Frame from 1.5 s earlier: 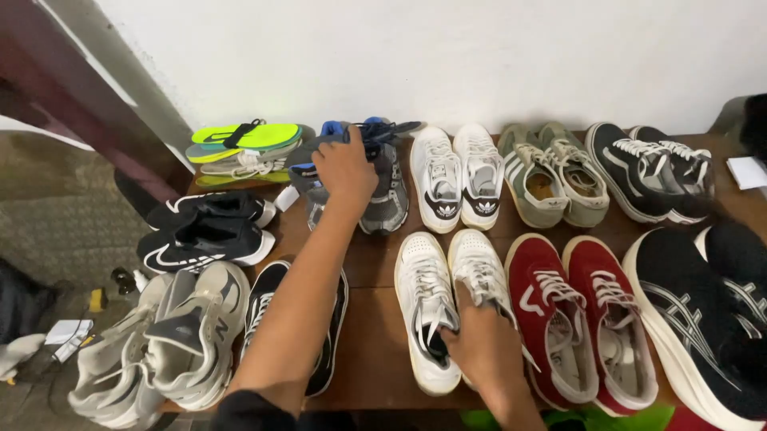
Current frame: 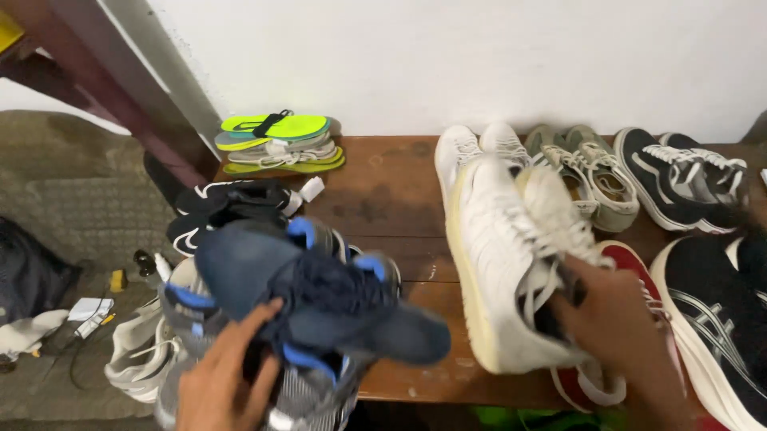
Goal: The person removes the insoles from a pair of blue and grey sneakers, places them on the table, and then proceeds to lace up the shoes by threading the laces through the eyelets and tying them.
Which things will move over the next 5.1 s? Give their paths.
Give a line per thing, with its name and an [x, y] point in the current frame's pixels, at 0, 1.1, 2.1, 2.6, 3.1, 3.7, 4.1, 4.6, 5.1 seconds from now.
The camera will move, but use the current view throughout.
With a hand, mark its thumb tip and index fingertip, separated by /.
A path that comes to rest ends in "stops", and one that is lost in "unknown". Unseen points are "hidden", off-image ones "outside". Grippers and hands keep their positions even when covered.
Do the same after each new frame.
pair of white sneakers with cream soles: [527, 257] [393, 166] [399, 177] stops
grey and blue sneaker (left foot): [216, 329] [289, 285] [454, 293] [435, 306] stops
grey and blue sneaker (right foot): [330, 353] [355, 340] [521, 277] [491, 307] stops
navy insole (left foot): [318, 297] [392, 302] [471, 326] [477, 317] [488, 307] [501, 307] [445, 298] [401, 317] [279, 238]
navy insole (right foot): hidden hidden hidden hidden [563, 315] [571, 271] [493, 247] [433, 257] [302, 188]
bundle of navy shoelaces: [326, 293] [403, 299] [459, 332] [467, 330] [474, 333] [483, 337] [456, 316] [408, 317] [300, 254]
left hand: [275, 358]/[272, 304] [333, 323]/[356, 292] [476, 268]/[494, 295] [427, 287]/[494, 260] [454, 346]/[441, 301] [468, 355]/[461, 319] [438, 339]/[418, 291] [418, 338]/[402, 307] [302, 247]/[267, 230]
right hand: [565, 293]/[542, 262] [417, 162]/[415, 148] [488, 372]/[477, 360] [531, 355]/[565, 313] [494, 362]/[513, 318] [495, 342]/[495, 316] [455, 336]/[496, 275] [425, 344]/[423, 298] [458, 355]/[469, 326]

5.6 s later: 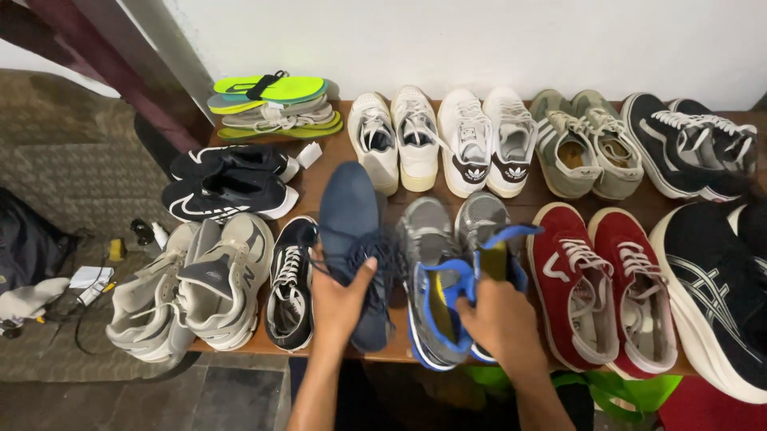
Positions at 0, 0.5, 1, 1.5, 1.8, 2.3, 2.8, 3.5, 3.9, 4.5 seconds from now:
grey and blue sneaker (left foot): [433, 281] [451, 294] [452, 249] [452, 249] [452, 249] [452, 249] [452, 249] [452, 249] [452, 249] hidden
grey and blue sneaker (right foot): [491, 261] [510, 270] [517, 299] stops
navy insole (left foot): [356, 254] [386, 278] [399, 277] [397, 281] [409, 252] [441, 260] [427, 195] [414, 245] [404, 235] [446, 241]
navy insole (right foot): hidden hidden hidden [441, 261] [458, 245] [526, 273] [525, 219] [519, 244] [521, 242] [530, 223]
bundle of navy shoelaces: [367, 261] [392, 285] [414, 292] [403, 301] [412, 270] [443, 286] [446, 233] [427, 276] [420, 267] [439, 267]
left hand: [371, 261]/[343, 240] [394, 288]/[365, 260] [401, 287]/[372, 252] [383, 272]/[386, 252] [404, 242]/[424, 262] [421, 247]/[425, 231] [408, 188]/[407, 180] [397, 236]/[402, 232] [381, 231]/[385, 229] [453, 286]/[429, 240]
right hand: [461, 302]/[478, 311] [482, 317]/[496, 320] [418, 326]/[439, 255] [439, 309]/[424, 306] [443, 300]/[460, 307] [495, 334]/[527, 327] [496, 272]/[516, 233] [487, 277]/[498, 268] [501, 301]/[514, 287] [442, 284]/[464, 273]

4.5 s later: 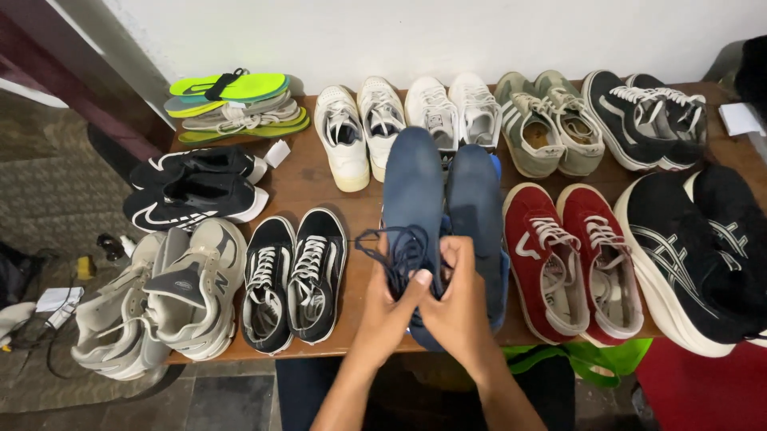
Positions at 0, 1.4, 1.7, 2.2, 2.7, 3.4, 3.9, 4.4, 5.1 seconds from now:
navy insole (left foot): [413, 227] [435, 241] [424, 237] [425, 232] [418, 242] [415, 204] stops
navy insole (right foot): [476, 221] [476, 221] [476, 221] [476, 221] [476, 221] [476, 221] [494, 216] [485, 218] [475, 226]
bundle of navy shoelaces: [405, 254] [363, 255] stops
left hand: [424, 272]/[399, 228] [404, 201]/[402, 194] [397, 173]/[389, 168] [388, 214]/[387, 187] [389, 199]/[394, 189] [433, 252]/[442, 252] [471, 283]/[467, 260] [471, 295]/[469, 275] [467, 306]/[463, 278]
right hand: [414, 271]/[434, 258] [444, 246]/[462, 270] [435, 256]/[444, 239] [448, 233]/[457, 239] [439, 239]/[442, 220] [482, 230]/[522, 166] [499, 220]/[528, 173] [502, 215]/[513, 223] [488, 231]/[503, 240]

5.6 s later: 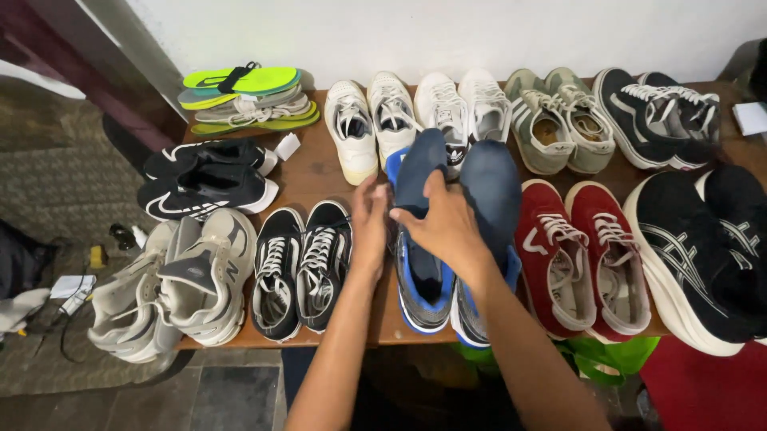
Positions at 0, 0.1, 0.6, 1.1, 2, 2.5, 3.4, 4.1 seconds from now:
navy insole (left foot): [421, 204] [419, 204] [418, 205] [432, 196] [458, 227] [473, 214] [418, 207] [437, 201]
left hand: [382, 189]/[374, 175] [388, 181]/[387, 170] [386, 177]/[393, 166] [413, 215]/[417, 217] [412, 252]/[433, 239] [396, 231]/[413, 222] [414, 256]/[411, 291] [432, 252]/[445, 265]
right hand: [395, 215]/[425, 197] [400, 213]/[425, 198] [402, 222]/[412, 184] [452, 186]/[442, 170] [484, 241]/[471, 218] [498, 229]/[486, 212] [444, 262]/[451, 218] [452, 255]/[456, 242]

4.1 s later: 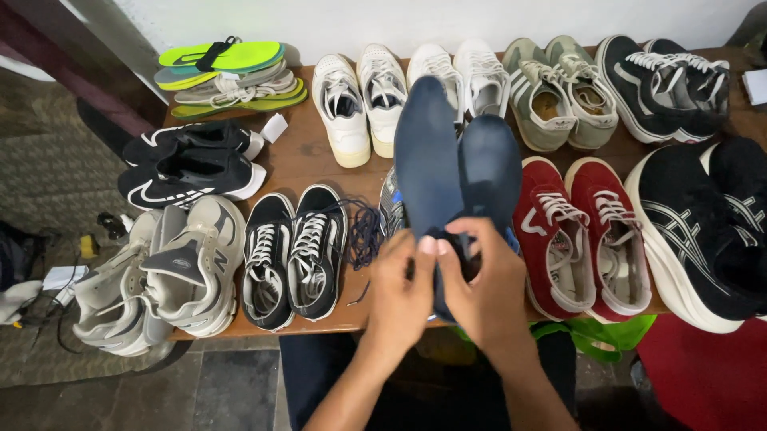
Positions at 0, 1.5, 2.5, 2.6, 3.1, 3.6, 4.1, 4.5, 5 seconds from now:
grey and blue sneaker (left foot): [393, 215] [416, 238] stops
navy insole (left foot): [429, 186] [444, 301] [428, 276] [427, 276] [429, 247] [430, 239] [429, 235] [429, 246] [425, 260]
left hand: [425, 240]/[439, 253] [421, 192]/[428, 179] [419, 190]/[429, 176] [418, 191]/[426, 176] [425, 197]/[431, 180] [430, 199]/[440, 183] stops
right hand: [446, 242]/[449, 229] [409, 255]/[418, 230] [424, 223]/[417, 229] [423, 221]/[418, 224] [428, 287]/[442, 285] [431, 279]/[439, 276] [422, 264]/[433, 266] [433, 287]/[440, 279] [434, 283]/[429, 263]

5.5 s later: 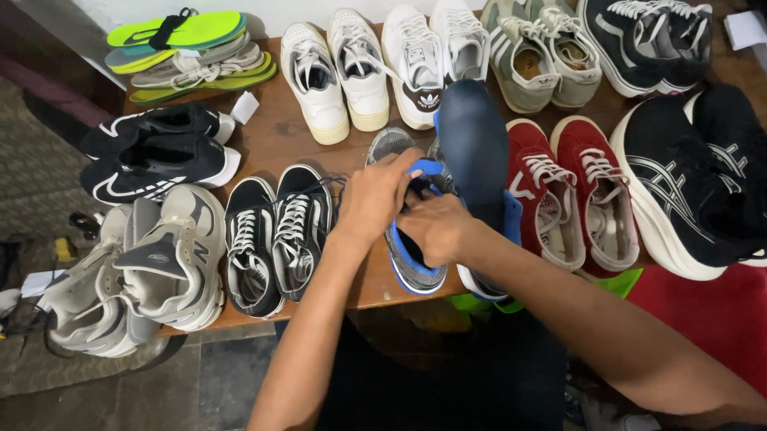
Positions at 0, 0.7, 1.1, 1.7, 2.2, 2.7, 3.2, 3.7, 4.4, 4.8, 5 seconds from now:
grey and blue sneaker (left foot): [406, 212] [404, 212] [404, 213] [407, 214] [407, 214] [403, 219] [398, 216] [398, 219] [392, 221] [393, 226] [395, 229]
left hand: [411, 171]/[422, 160] [421, 178]/[424, 162] [416, 178]/[420, 159] [390, 205]/[391, 164] [395, 215]/[412, 177] [416, 211]/[425, 184] [411, 235]/[399, 171] [409, 235]/[401, 205] [395, 236]/[400, 201] [396, 256]/[405, 197] [384, 255]/[406, 213]
right hand: [423, 245]/[410, 229] [419, 233]/[409, 224] [410, 243]/[413, 229] [424, 219]/[418, 229] [438, 206]/[441, 184] [441, 202]/[435, 166] [434, 197]/[429, 164] [434, 196]/[430, 176] [431, 204]/[428, 197] [431, 215]/[417, 187] [426, 214]/[401, 206]

